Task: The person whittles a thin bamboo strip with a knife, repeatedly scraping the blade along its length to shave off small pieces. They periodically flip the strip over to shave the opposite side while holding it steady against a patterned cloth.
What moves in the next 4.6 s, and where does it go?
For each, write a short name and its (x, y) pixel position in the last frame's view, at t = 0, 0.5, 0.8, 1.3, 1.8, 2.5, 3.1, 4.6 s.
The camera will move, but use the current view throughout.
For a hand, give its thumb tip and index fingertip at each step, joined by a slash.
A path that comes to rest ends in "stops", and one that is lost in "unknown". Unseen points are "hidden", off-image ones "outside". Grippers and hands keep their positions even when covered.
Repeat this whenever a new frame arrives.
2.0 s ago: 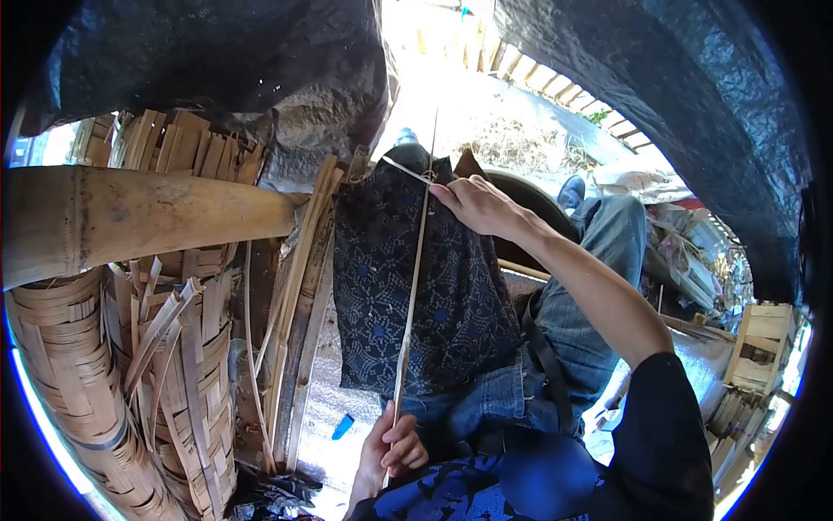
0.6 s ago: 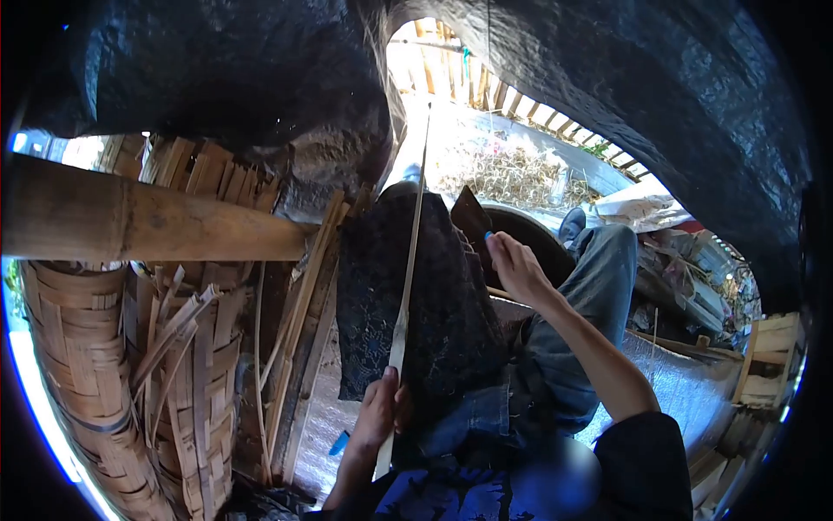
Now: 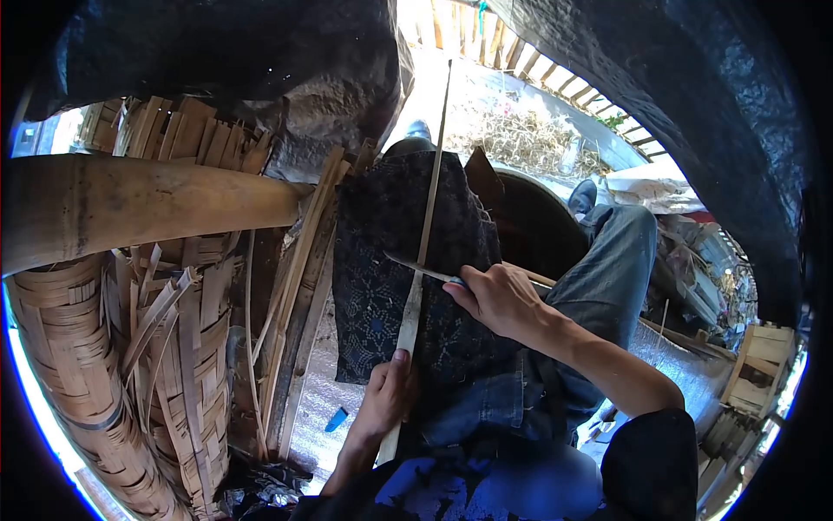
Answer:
thin bamboo strip: (422, 258) (424, 265) (424, 261) (448, 257) (456, 264) (412, 268) (409, 268) (416, 278)
small knife with blue handle: (432, 274) (435, 216) (486, 161) (453, 272) (473, 222) (420, 248) (416, 238) (524, 111)
left hand: (397, 348)/(405, 394) (398, 354)/(402, 398) (395, 352)/(408, 392) (435, 357)/(427, 368) (440, 361)/(427, 376) (389, 334)/(385, 362) (388, 350)/(382, 381) (384, 404)/(378, 434)
right hand: (446, 289)/(476, 291) (451, 233)/(477, 244) (489, 155)/(490, 167) (470, 289)/(495, 301) (483, 242)/(500, 261) (441, 260)/(470, 273) (433, 253)/(463, 265) (526, 102)/(528, 117)

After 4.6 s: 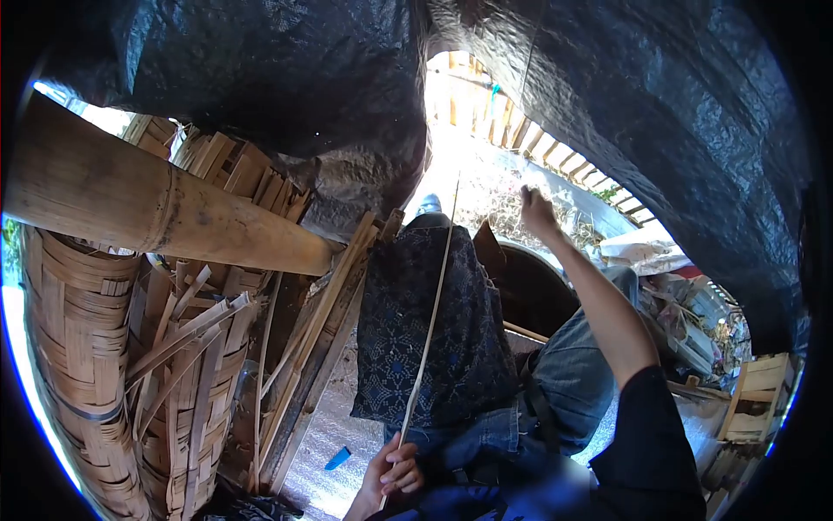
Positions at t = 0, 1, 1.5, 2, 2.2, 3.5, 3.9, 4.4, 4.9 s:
thin bamboo strip: (431, 328) (435, 308) (437, 308) (434, 310) (437, 309) (436, 310) (436, 315) (431, 324) (429, 331)
small knife with blue handle: (526, 191) (439, 315) (442, 295) (442, 293) (443, 286) (449, 275) (456, 280) (449, 252) (451, 225)
left hand: (395, 436)/(389, 460) (410, 367)/(412, 393) (409, 368)/(410, 395) (410, 367)/(411, 396) (411, 368)/(411, 396) (407, 379)/(408, 406) (405, 385)/(404, 408) (401, 399)/(399, 425) (386, 445)/(387, 466)
right hand: (528, 183)/(529, 196) (454, 327)/(478, 334) (458, 311)/(477, 324) (456, 306)/(479, 319) (456, 298)/(478, 311) (456, 284)/(479, 305) (468, 292)/(486, 308) (459, 265)/(481, 283) (468, 240)/(467, 235)

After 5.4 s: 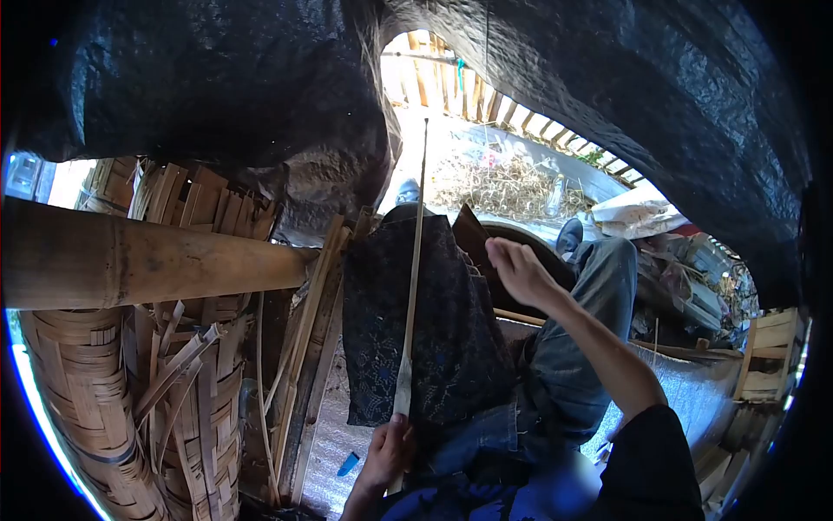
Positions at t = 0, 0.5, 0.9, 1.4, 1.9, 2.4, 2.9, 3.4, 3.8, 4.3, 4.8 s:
thin bamboo strip: (413, 297) (410, 298) (410, 295) (417, 303) (415, 307) (416, 309) (413, 308) (405, 308) (409, 312) (413, 315) (416, 309)
small knife with blue handle: (425, 251) (422, 306) (416, 304) (422, 307) (425, 299) (421, 306) (425, 281) (423, 312) (417, 300) (418, 282) (425, 291)
left hand: (395, 415)/(405, 448) (396, 394)/(404, 427) (391, 374)/(402, 409) (394, 375)/(397, 407) (393, 384)/(394, 414) (395, 382)/(397, 413) (385, 374)/(408, 400) (388, 361)/(405, 381) (393, 368)/(409, 388) stops
right hand: (490, 242)/(498, 260) (441, 320)/(462, 322) (435, 315)/(461, 322) (437, 319)/(466, 328) (444, 312)/(465, 324) (434, 317)/(462, 329) (441, 296)/(459, 313) (440, 323)/(470, 336) (432, 318)/(462, 330) (431, 296)/(458, 311) (440, 307)/(468, 323)

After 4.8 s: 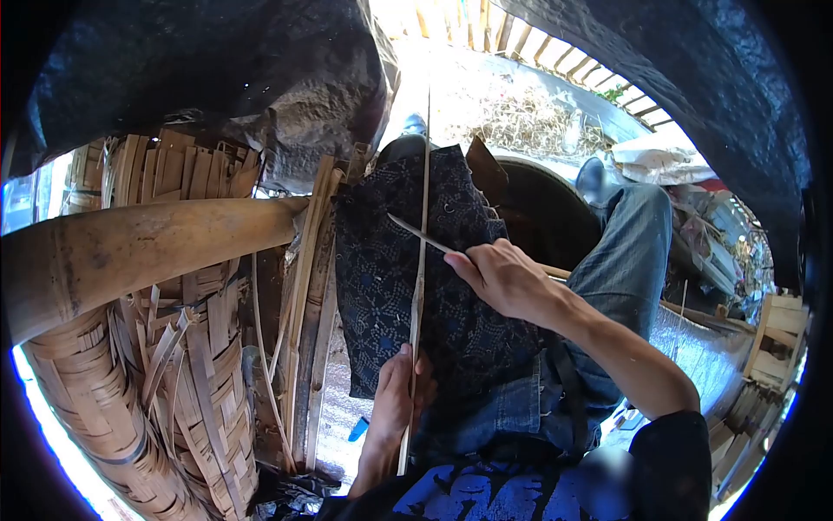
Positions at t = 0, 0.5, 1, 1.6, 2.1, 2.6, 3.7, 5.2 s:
thin bamboo strip: (422, 264) (420, 266) (421, 264) (413, 280) (412, 280) (420, 260) (434, 257) (429, 256)
small knife with blue handle: (432, 242) (425, 224) (432, 215) (420, 186) (502, 85) (444, 229) (448, 265) (433, 226)
left hand: (399, 343)/(420, 368) (400, 353)/(419, 379) (398, 352)/(415, 380) (391, 391)/(410, 419) (392, 424)/(412, 444) (395, 359)/(414, 385) (417, 357)/(424, 377) (409, 355)/(423, 383)
right hand: (452, 261)/(485, 279) (440, 241)/(480, 259) (449, 235)/(484, 254) (441, 199)/(475, 219) (492, 90)/(505, 101) (470, 243)/(491, 252) (469, 281)/(495, 287) (452, 243)/(485, 255)

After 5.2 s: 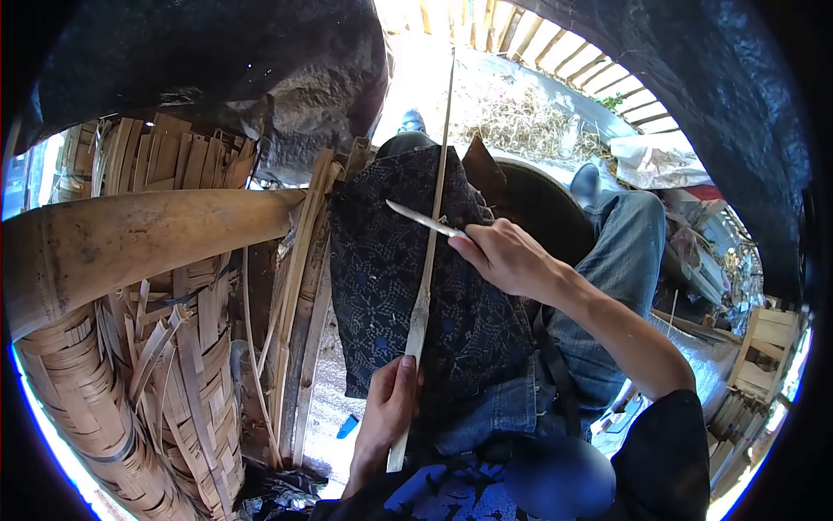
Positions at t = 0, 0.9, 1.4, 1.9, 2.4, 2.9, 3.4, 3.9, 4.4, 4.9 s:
thin bamboo strip: (429, 255) (427, 256) (425, 256) (432, 252) (427, 260) (423, 261) (432, 269) (425, 268) (429, 271) (428, 283)
small knife with blue handle: (435, 225) (440, 227) (436, 227) (445, 227) (441, 230) (436, 230) (445, 220) (437, 213) (436, 206) (433, 199)
left hand: (407, 356)/(420, 384) (409, 356)/(418, 385) (408, 362)/(419, 390) (412, 363)/(423, 387) (411, 365)/(421, 391) (412, 370)/(418, 399) (415, 378)/(423, 404) (411, 384)/(422, 410) (406, 387)/(417, 411) (406, 404)/(416, 430)
right hand: (454, 243)/(486, 257) (458, 242)/(490, 257) (455, 241)/(489, 256) (464, 249)/(488, 257) (459, 246)/(486, 256) (453, 244)/(483, 255) (456, 242)/(483, 256) (455, 226)/(485, 248) (453, 226)/(483, 248) (448, 215)/(477, 237)

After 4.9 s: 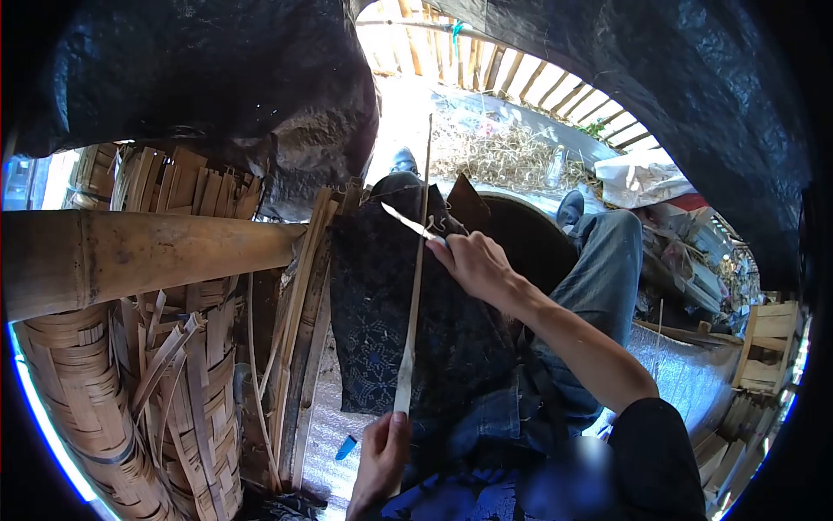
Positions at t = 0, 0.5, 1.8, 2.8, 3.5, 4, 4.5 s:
small knife with blue handle: (419, 229) (427, 232) (441, 202) (431, 248) (433, 228) (430, 194) (434, 205)
left hand: (397, 410)/(408, 437) (395, 410)/(407, 435) (397, 427)/(414, 451) (402, 419)/(410, 442) (399, 427)/(414, 449) (393, 448)/(410, 459) (396, 450)/(390, 440)
right hand: (432, 243)/(459, 262) (441, 246)/(467, 268) (452, 216)/(470, 234) (442, 264)/(467, 273) (445, 239)/(465, 257) (439, 206)/(455, 222) (447, 219)/(464, 237)

